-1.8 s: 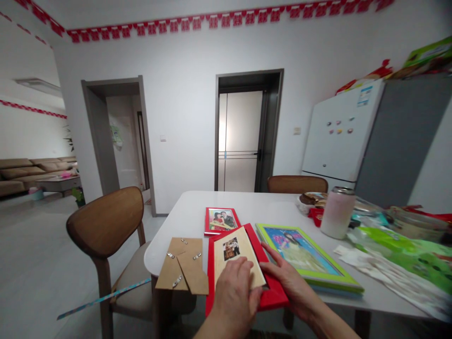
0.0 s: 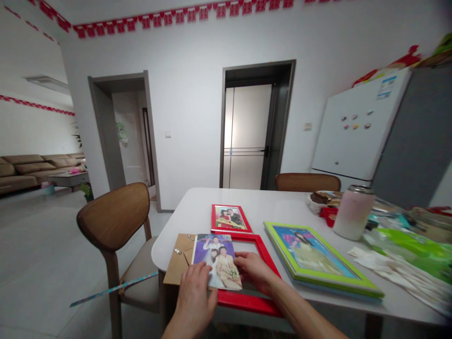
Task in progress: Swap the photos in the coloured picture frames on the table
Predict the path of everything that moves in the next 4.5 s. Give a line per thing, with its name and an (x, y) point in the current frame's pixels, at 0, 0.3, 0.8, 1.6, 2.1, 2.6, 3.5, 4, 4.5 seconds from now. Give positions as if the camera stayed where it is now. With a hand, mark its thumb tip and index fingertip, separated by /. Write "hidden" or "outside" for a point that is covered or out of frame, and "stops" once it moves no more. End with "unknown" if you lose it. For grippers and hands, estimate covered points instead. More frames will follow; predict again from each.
purple wedding photo with cream back: (216, 261) (217, 248) (247, 256) (245, 261) (243, 267) (244, 268) hidden hidden hidden
brown backing board with metal clips: (183, 259) (183, 259) (183, 259) (183, 259) (183, 259) (191, 258) (243, 266) (239, 267) (239, 268)
left hand: (212, 290)/(214, 270) (222, 277)/(227, 250) (228, 258)/(220, 242) (247, 322)/(234, 270) (238, 321)/(231, 271) (181, 279)/(180, 259) (241, 293)/(241, 282) (243, 321)/(234, 293) (244, 317)/(233, 283)
right hand: (233, 263)/(225, 257) (231, 244)/(226, 238) (259, 252)/(249, 242) (256, 252)/(245, 245) (255, 254)/(257, 255) (191, 277)/(195, 259) (262, 287)/(252, 272) (254, 272)/(249, 268) (256, 263)/(254, 271)

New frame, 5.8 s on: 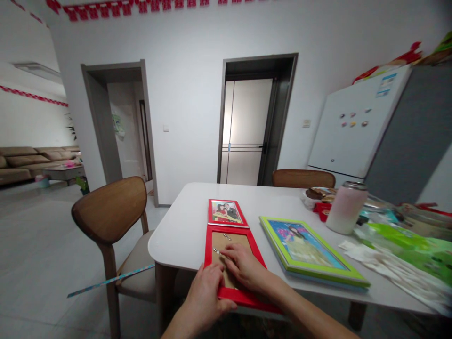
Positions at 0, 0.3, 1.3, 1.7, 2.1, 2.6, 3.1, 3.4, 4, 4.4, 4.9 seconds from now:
red picture frame: (236, 264) (234, 263) (233, 263) (233, 264) (234, 266) (237, 267) (257, 238) (281, 226) (309, 237) (309, 242) (309, 242)
red picture frame: (227, 213) (227, 213) (227, 213) (227, 213) (227, 213) (227, 213) (227, 213) (227, 213) (227, 213) (227, 213) (232, 223)
purple wedding photo with cream back: hidden hidden hidden hidden hidden hidden hidden (284, 225) (308, 235) (309, 240) (309, 240)
photo of couple in red dress and dark suit: (227, 212) (227, 212) (227, 212) (227, 212) (227, 212) (227, 212) (227, 212) (227, 212) (227, 212) (227, 212) (232, 222)
brown backing board with metal clips: (234, 261) (234, 261) (234, 261) (234, 261) (234, 261) (235, 264) (252, 234) (269, 210) hidden hidden hidden
left hand: (236, 309)/(229, 272) (236, 309)/(229, 276) (236, 313)/(228, 281) (238, 313)/(229, 280) (240, 316)/(229, 277) (237, 315)/(229, 285) (244, 278)/(242, 278) (277, 243)/(258, 229) (298, 255)/(291, 242) (252, 249)/(243, 236) (230, 258)/(226, 237)

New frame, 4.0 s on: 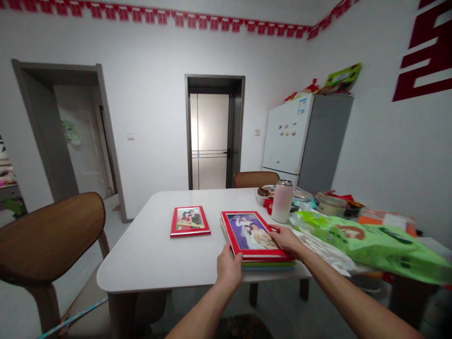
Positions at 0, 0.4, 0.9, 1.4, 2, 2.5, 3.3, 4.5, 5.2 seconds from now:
red picture frame: (189, 220) (189, 220) (193, 231) (191, 251) (180, 265) (183, 266) (187, 270) stops
photo of couple in red dress and dark suit: (189, 219) (189, 219) (194, 230) (191, 248) hidden hidden hidden hidden hidden
brown backing board with metal clips: hidden hidden hidden hidden (178, 262) (180, 264) (185, 268) stops
left hand: (243, 252)/(238, 241) (207, 255)/(200, 243) (187, 269)/(184, 247) (193, 280)/(200, 259) (166, 288)/(165, 279) (163, 304)/(166, 284) (176, 317)/(173, 292) (179, 322)/(175, 294) (178, 319)/(177, 288)
right hand: (269, 233)/(266, 226) (220, 232)/(215, 224) (200, 254)/(192, 244) (219, 260)/(216, 247) (191, 282)/(188, 268) (189, 284)/(180, 278) (205, 259)/(201, 263) (186, 243)/(185, 245) (194, 276)/(194, 266)

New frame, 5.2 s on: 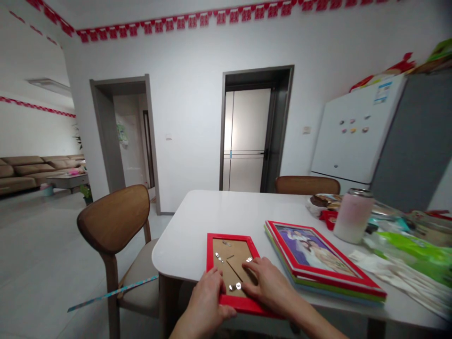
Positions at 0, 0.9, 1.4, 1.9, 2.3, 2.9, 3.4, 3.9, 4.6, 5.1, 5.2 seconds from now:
photo of couple in red dress and dark suit: hidden (238, 268) (238, 268) (227, 243) (205, 263) (208, 265) (214, 236) (243, 265) (239, 265) stops
brown backing board with metal clips: (234, 267) (192, 258) (189, 261) (181, 259) stops
left hand: (233, 318)/(229, 287) (176, 261)/(176, 250) (182, 264)/(180, 249) (230, 261)/(233, 240) (187, 267)/(181, 253) (194, 277)/(195, 262) (210, 261)/(212, 243) (212, 265)/(205, 250) (221, 296)/(219, 268) (207, 299)/(207, 264) (190, 298)/(194, 261)
right hand: (245, 280)/(244, 269) (258, 268)/(256, 258) (262, 262)/(261, 244) (253, 254)/(256, 237) (262, 267)/(258, 254) (230, 264)/(228, 252) (219, 236)/(215, 234) (256, 257)/(244, 243) (251, 254)/(243, 253) (248, 254)/(248, 251) (248, 256)/(247, 254)

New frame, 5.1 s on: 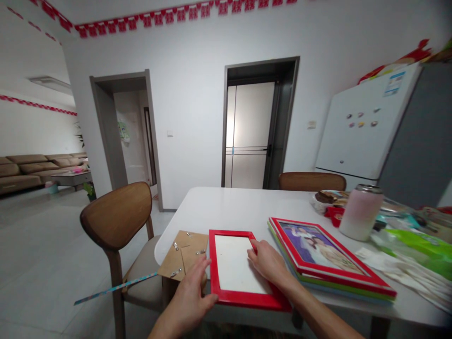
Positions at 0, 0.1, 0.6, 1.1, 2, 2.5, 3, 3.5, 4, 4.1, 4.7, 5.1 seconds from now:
brown backing board with metal clips: (184, 256) (184, 257) (192, 255) (231, 261) (241, 264) (242, 265) (238, 267) stops
left hand: (210, 295)/(210, 260) (193, 293)/(196, 257) (173, 275)/(182, 256) (222, 286)/(227, 266) (243, 314)/(236, 293) (243, 313)/(234, 285) (241, 312)/(233, 290) (239, 315)/(231, 286) (239, 317)/(232, 281) (239, 318)/(231, 279) (239, 320)/(230, 283) (250, 333)/(244, 288)
right hand: (251, 250)/(251, 247) (251, 252)/(250, 250) (194, 275)/(196, 261) (249, 281)/(240, 263) (255, 260)/(250, 254) (256, 265)/(254, 267) (245, 299)/(237, 297) (238, 272)/(228, 264) (222, 265)/(221, 267) (222, 266)/(221, 267) (229, 238)/(233, 243) (239, 233)/(237, 238)

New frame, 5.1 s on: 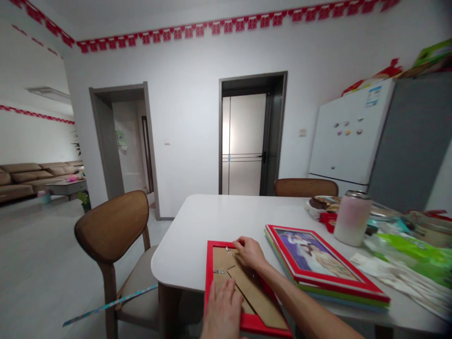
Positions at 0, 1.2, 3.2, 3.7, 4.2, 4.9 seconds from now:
red picture frame: (319, 258) (319, 258) (271, 243) (255, 240) (255, 240) hidden
red picture frame: (240, 285) (237, 287) (269, 226) (250, 224) stops
photo of couple in red dress and dark suit: hidden hidden (265, 223) (246, 218) stops
stack of green and blue picture frames: (320, 290) (320, 290) (271, 253) (255, 248) stops
left hand: outside/(242, 300) (252, 337)/(248, 302) (256, 241)/(254, 238) (229, 233)/(224, 227) (278, 220)/(250, 191) (235, 200)/(253, 229)
right hand: (236, 242)/(235, 248) (230, 249)/(230, 251) unknown

